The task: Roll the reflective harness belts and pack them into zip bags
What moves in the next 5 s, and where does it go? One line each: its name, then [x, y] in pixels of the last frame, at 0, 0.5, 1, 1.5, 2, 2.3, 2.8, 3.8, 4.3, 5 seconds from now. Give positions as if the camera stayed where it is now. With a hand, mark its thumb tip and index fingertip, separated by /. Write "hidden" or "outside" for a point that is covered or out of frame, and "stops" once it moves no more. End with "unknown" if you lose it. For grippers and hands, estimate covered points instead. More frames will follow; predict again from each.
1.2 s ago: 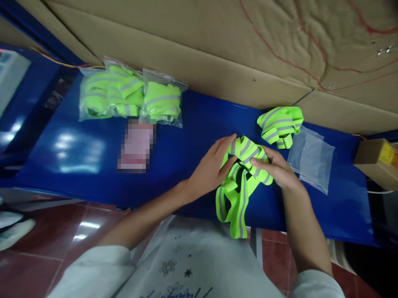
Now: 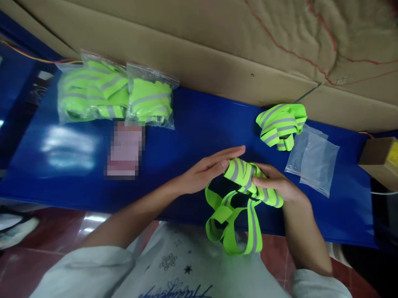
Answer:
neon green reflective harness belt: [246, 192] [243, 189] [238, 188] [234, 186] [245, 173] [252, 174] [261, 172] [225, 180] [227, 179] [235, 177]
left hand: [231, 164]/[248, 152] [228, 157]/[241, 152] [246, 196]/[237, 148] [239, 183]/[230, 141] [247, 198]/[247, 171] [241, 203]/[249, 197] [240, 202]/[236, 205] [244, 199]/[241, 201] [242, 174]/[247, 183] [242, 185]/[233, 198]
right hand: [250, 181]/[238, 171] [252, 173]/[240, 176] [245, 166]/[235, 165] [230, 176]/[231, 158] [243, 161]/[252, 153] [251, 157]/[261, 148] [266, 160]/[271, 144] [231, 176]/[224, 165] [237, 165]/[233, 149] [243, 158]/[229, 150]

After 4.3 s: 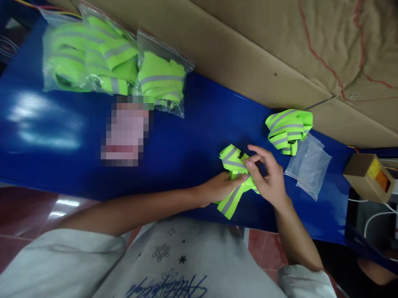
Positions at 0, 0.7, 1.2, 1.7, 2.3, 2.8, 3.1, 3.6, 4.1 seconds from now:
neon green reflective harness belt: [235, 175] [244, 175] [247, 165] [228, 162] [225, 174] [229, 176] [225, 179] [227, 183] [228, 182]
left hand: [251, 173]/[250, 181] [250, 183]/[238, 195] [256, 196]/[241, 195] [213, 201]/[203, 193] [238, 162]/[250, 142] [239, 154]/[239, 141] [241, 149]/[239, 140] [243, 161]/[247, 149] [241, 151]/[241, 142]
right hand: [248, 163]/[247, 147] [256, 157]/[241, 148] [259, 188]/[265, 137] [241, 169]/[246, 149] [255, 162]/[253, 149] [257, 178]/[257, 146] [243, 169]/[253, 145] [245, 167]/[247, 153] [249, 167]/[252, 152]

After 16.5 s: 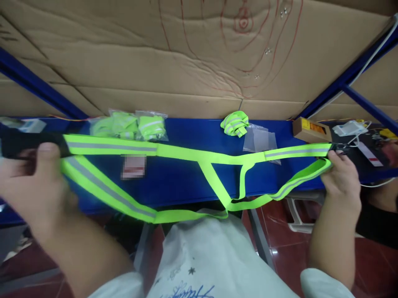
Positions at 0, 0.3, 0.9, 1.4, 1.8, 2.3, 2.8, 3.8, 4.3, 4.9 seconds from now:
neon green reflective harness belt: [218, 174] [218, 167] [223, 158] [219, 156] [215, 156] [222, 161] [223, 168] [216, 155] [216, 157] [212, 152]
right hand: [325, 149]/[331, 155] [298, 137]/[303, 130] [235, 143]/[230, 121] [228, 144]/[225, 125] [218, 157]/[218, 131] [231, 151]/[228, 136] [247, 155]/[251, 146] [250, 139]/[253, 135] [233, 138]/[237, 129] [213, 141]/[217, 130]

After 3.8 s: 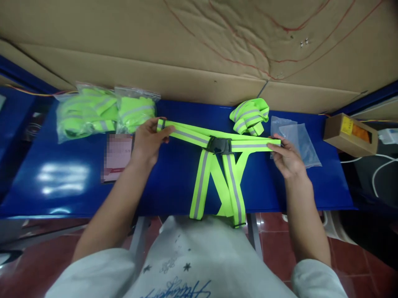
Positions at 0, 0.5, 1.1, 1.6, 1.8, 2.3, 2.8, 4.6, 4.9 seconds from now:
neon green reflective harness belt: [220, 161] [220, 166] [215, 161] [212, 164] [213, 167] [219, 169] [194, 142] [220, 137] [203, 143]
left hand: [178, 123]/[168, 122] [202, 145]/[210, 133] [219, 151]/[218, 139] [203, 147]/[202, 139] [206, 146]/[203, 140] [208, 152]/[208, 141] [194, 114]/[185, 63] [196, 190]/[203, 179] [178, 185]/[174, 171]
right hand: [268, 145]/[273, 138] [246, 142]/[254, 130] [218, 146]/[225, 129] [219, 152]/[209, 141] [215, 157]/[204, 141] [220, 154]/[228, 141] unknown

